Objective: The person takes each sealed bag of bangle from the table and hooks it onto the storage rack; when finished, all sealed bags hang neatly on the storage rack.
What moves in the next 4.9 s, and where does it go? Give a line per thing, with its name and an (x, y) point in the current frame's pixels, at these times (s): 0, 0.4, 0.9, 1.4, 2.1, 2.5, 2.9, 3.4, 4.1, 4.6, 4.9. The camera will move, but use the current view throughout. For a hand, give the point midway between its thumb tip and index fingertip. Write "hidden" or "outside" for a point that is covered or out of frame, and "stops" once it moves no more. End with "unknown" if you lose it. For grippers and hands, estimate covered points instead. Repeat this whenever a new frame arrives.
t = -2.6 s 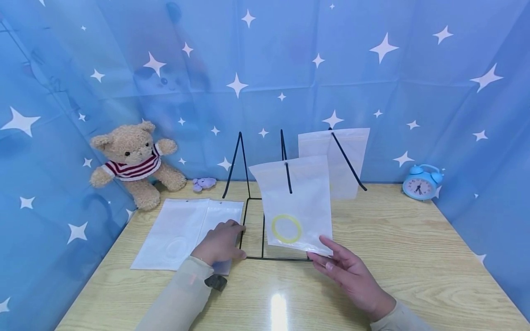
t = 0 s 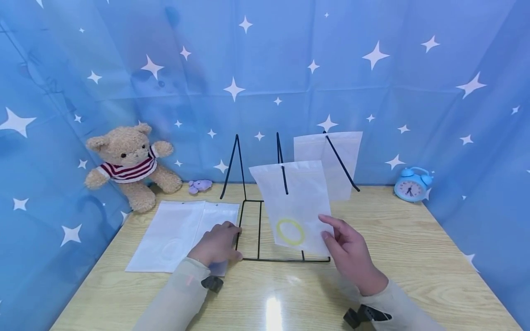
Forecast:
sealed bag with yellow bangle: (295, 208) (295, 207) (293, 206) (291, 204) (289, 204) (284, 200) (287, 201) (282, 199) stops
right hand: (329, 225) (328, 216) (326, 206) (326, 197) (321, 177) (319, 178) (317, 181) (310, 185) (306, 193) stops

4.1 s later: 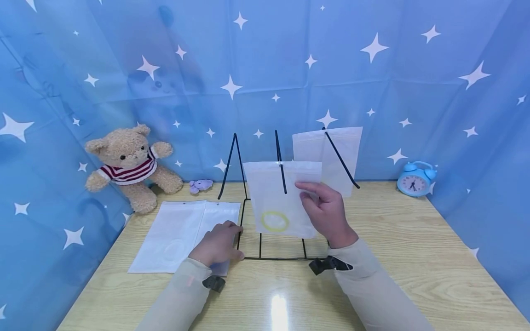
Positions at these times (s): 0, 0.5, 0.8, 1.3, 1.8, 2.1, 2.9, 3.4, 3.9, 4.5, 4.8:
sealed bag with yellow bangle: (284, 200) (283, 197) (284, 195) (283, 194) (284, 194) (284, 192) (283, 189) (280, 187) stops
right hand: (306, 191) (303, 192) (303, 189) (304, 186) (307, 184) (307, 183) (303, 191) (296, 199) (293, 203) stops

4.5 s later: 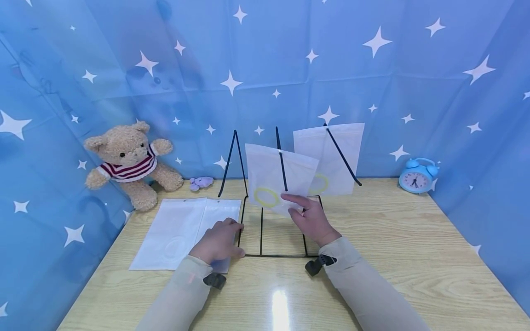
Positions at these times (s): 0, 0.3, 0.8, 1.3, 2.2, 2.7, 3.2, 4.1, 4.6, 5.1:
sealed bag with yellow bangle: (280, 181) (280, 181) (279, 180) (279, 176) (281, 167) (282, 166) stops
right hand: (293, 203) (292, 204) (294, 203) (296, 200) (301, 198) (299, 199) (307, 199) (330, 214) stops

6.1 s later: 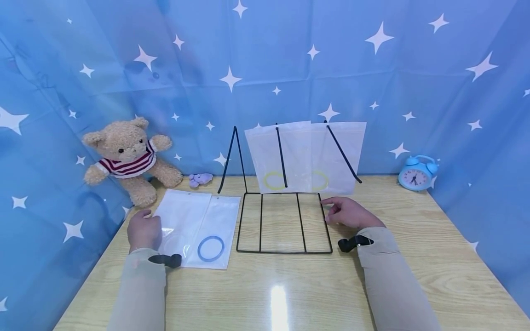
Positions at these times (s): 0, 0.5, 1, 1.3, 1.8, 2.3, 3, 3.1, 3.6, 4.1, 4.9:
sealed bag with white bangle: (180, 227) (182, 227) (186, 225) (192, 222) (202, 218) (209, 220) (210, 218) (211, 218) (209, 220) (206, 222) (218, 215)
left hand: (155, 215) (160, 215) (168, 213) (176, 209) (187, 203) (194, 205) (204, 206) (205, 205) (202, 203) (199, 203) (205, 202)

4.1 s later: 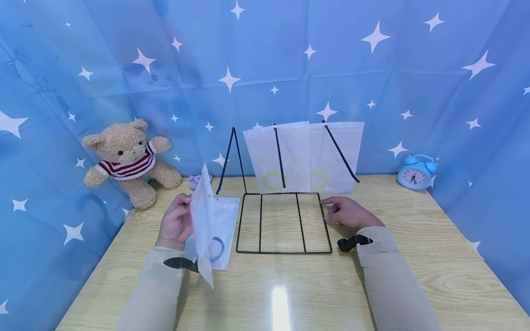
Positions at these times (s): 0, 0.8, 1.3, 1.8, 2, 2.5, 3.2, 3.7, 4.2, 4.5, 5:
sealed bag with white bangle: (202, 221) (213, 214) (226, 214) (227, 212) (227, 212) (230, 212) (234, 211) (235, 207) (235, 200) (235, 196) (236, 191)
left hand: (197, 203) (204, 202) (208, 200) (211, 202) (212, 203) (218, 212) (228, 220) (229, 217) (228, 211) (227, 208) (227, 205)

